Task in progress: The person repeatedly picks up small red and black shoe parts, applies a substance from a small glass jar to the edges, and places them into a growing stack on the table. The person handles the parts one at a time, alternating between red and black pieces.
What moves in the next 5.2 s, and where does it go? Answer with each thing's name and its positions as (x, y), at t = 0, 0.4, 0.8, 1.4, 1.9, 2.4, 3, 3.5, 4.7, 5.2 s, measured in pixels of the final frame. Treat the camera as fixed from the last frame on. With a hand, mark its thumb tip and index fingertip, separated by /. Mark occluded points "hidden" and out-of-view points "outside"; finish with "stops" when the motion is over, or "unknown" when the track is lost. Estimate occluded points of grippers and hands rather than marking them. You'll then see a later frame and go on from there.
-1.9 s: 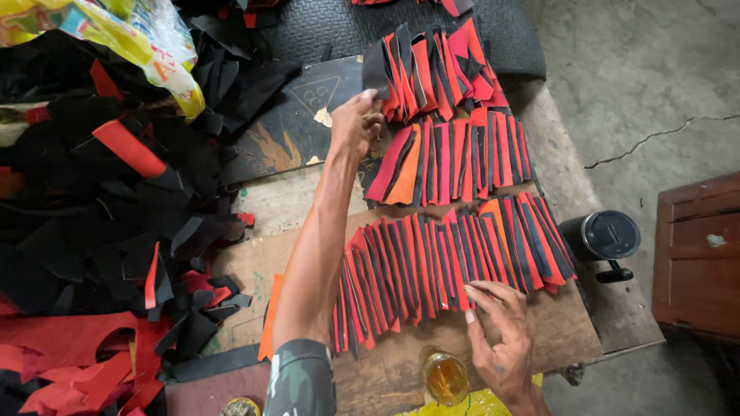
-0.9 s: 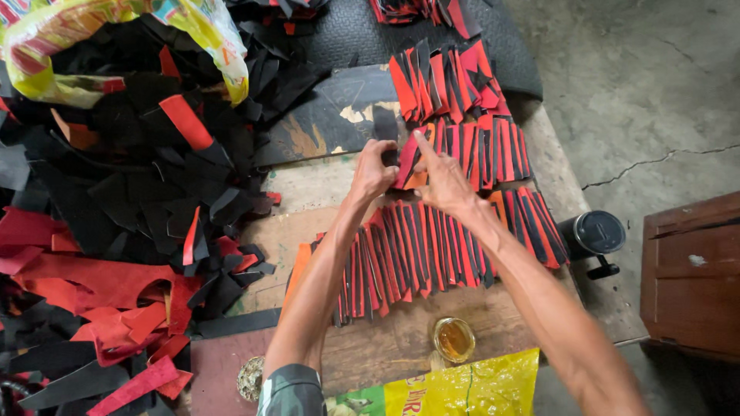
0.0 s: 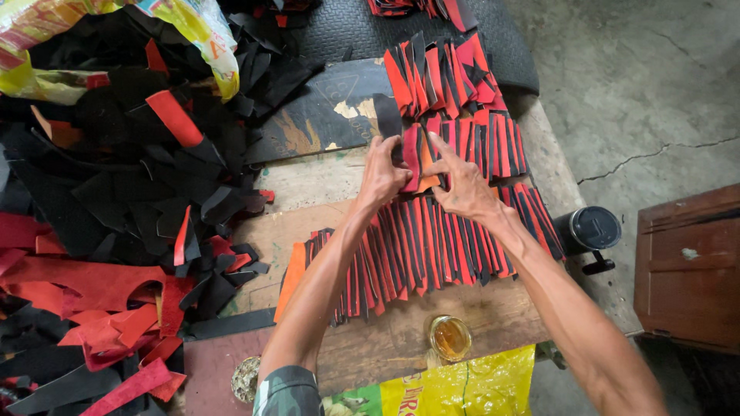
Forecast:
wide black shoe piece: (388, 119) (383, 126) (383, 122) (343, 211) (353, 351) (365, 369) (381, 384) (410, 409) (403, 402) (402, 395)
crimson shoe piece: (410, 158) (410, 161) (411, 161) (398, 169) stops
left hand: (407, 171)/(398, 139) (410, 172)/(399, 142) (405, 170)/(396, 139) (353, 251)/(350, 219) (358, 380)/(357, 350) (369, 384)/(368, 356) (385, 391)/(381, 355) outside/(404, 356) outside/(396, 349) (413, 415)/(391, 344)
right hand: (438, 189)/(436, 130) (437, 192)/(433, 131) (441, 191)/(433, 134) (479, 327)/(464, 308) (470, 359)/(451, 345) (480, 380)/(462, 366) (484, 376)/(463, 363) (441, 405)/(437, 372) outside/(431, 411) outside/(434, 412)

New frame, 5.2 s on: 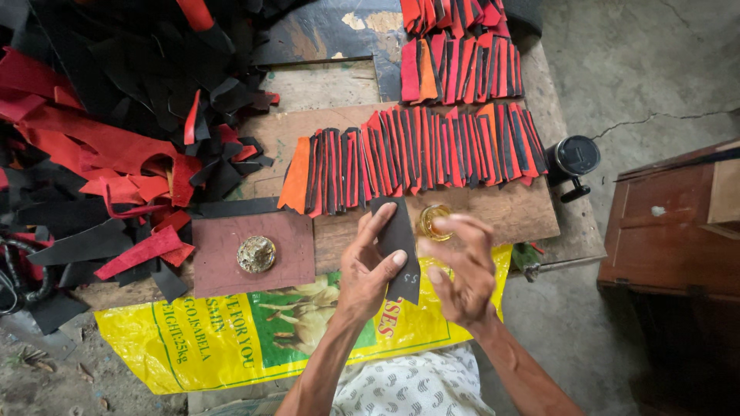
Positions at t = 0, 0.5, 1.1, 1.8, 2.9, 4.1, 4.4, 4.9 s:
wide black shoe piece: (398, 245) (389, 237) (375, 227) (365, 225) (392, 241) (419, 62) (423, 62) (413, 66)
left hand: (406, 256)/(391, 208) (399, 245)/(393, 215) (398, 256)/(374, 202) (390, 251)/(364, 198) (390, 271)/(394, 220) (415, 78)/(413, 57) (416, 86)/(414, 63) (429, 36)/(436, 17)
right hand: (432, 267)/(425, 247) (427, 274)/(422, 256) (417, 282)/(412, 254) (415, 294)/(414, 271) (433, 235)/(434, 191) (480, 193)/(480, 170) (480, 185)/(483, 163) (474, 196)/(478, 175)

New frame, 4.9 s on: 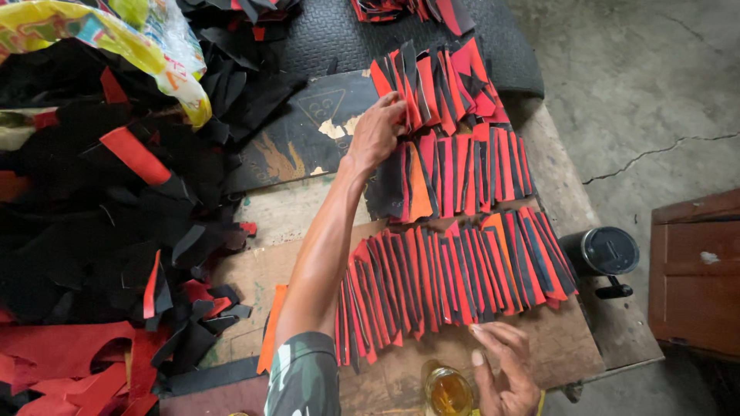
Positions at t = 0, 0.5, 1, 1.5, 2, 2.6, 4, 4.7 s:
red shoe piece: (383, 83) (386, 94) (366, 89) (380, 251) (386, 362) (393, 381) (413, 402) (420, 412)
left hand: (399, 127)/(404, 107) (394, 127)/(394, 109) (359, 98)/(364, 80) (341, 263)/(328, 242) (379, 397)/(374, 353) outside/(385, 385) outside/(398, 407) outside
right hand: (476, 353)/(477, 330) (469, 364)/(470, 334) (455, 398)/(464, 345) (438, 415)/(451, 356) (456, 401)/(434, 384) outside outside outside

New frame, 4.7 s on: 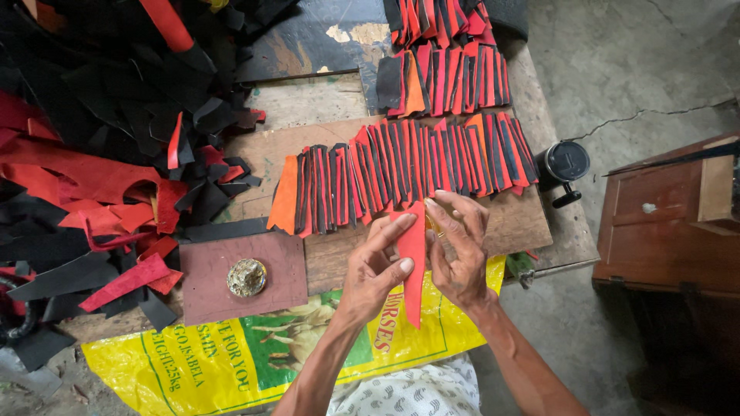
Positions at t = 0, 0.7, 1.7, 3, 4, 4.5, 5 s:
red shoe piece: (412, 257) (401, 246) (386, 235) (378, 218) (378, 219) (394, 239) (409, 237)
left hand: (413, 265)/(412, 220) (404, 251)/(393, 203) (389, 242)/(365, 199) (400, 249)/(372, 194) (396, 251)/(372, 196) (386, 255)/(391, 216) (396, 264)/(403, 217)
right hand: (434, 232)/(429, 202) (442, 255)/(423, 247) (445, 271)/(422, 271) (422, 280)/(416, 254) (412, 286)/(411, 252) (442, 251)/(437, 219) (442, 234)/(445, 194)

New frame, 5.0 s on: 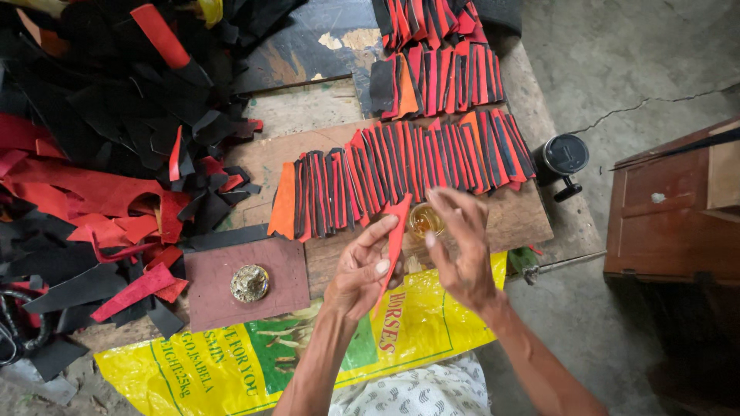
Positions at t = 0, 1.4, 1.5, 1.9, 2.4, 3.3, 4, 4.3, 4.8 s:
red shoe piece: (394, 240) (390, 82) (393, 82) (396, 84) (381, 87) stops
narrow black shoe piece: (382, 18) (382, 18) (382, 18) (382, 18) (394, 20) (346, 49) (352, 202) (353, 235) (377, 265)
left hand: (386, 267)/(394, 221) (390, 95)/(387, 78) (391, 96)/(389, 80) (394, 102)/(391, 82) (402, 28)/(398, 32) (338, 61)/(336, 63) (339, 231)/(341, 214) (349, 256)/(347, 230) (378, 268)/(377, 240)
right hand: (431, 236)/(430, 197) (461, 193)/(454, 174) (459, 191)/(454, 173) (455, 190)/(451, 169) (453, 194)/(452, 173) (467, 219)/(458, 195) (445, 249)/(431, 229) (453, 241)/(439, 226) (456, 250)/(443, 246)

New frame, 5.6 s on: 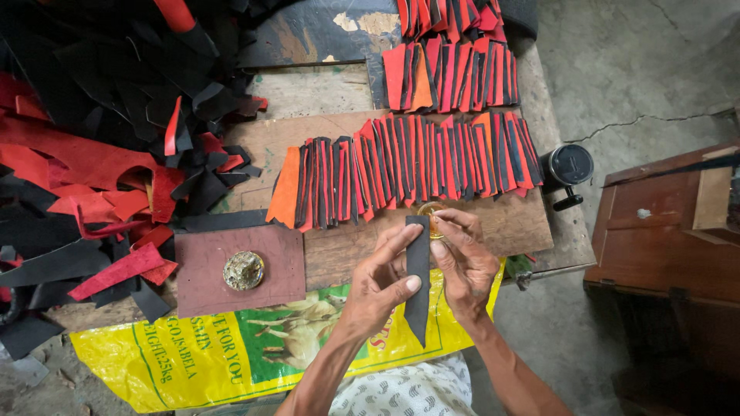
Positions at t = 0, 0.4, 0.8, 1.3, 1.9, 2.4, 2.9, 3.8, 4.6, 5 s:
narrow black shoe piece: (417, 275) (416, 273) (410, 265) (410, 260) (406, 257) (400, 250) (410, 266) (382, 239) (384, 236) (389, 230)
left hand: (420, 283)/(417, 229) (420, 279)/(416, 227) (415, 271)/(408, 219) (414, 267)/(409, 216) (409, 261)/(400, 209) (403, 256)/(388, 204) (414, 272)/(407, 216) (381, 248)/(376, 218) (384, 248)/(379, 220) (392, 253)/(386, 218)
right hand: (436, 245)/(435, 222) (439, 245)/(433, 225) (439, 250)/(425, 239) (441, 243)/(426, 226) (436, 255)/(420, 244) (443, 262)/(421, 263) (428, 231)/(422, 199) (465, 235)/(445, 222) (456, 233)/(434, 220) (464, 245)/(446, 241)

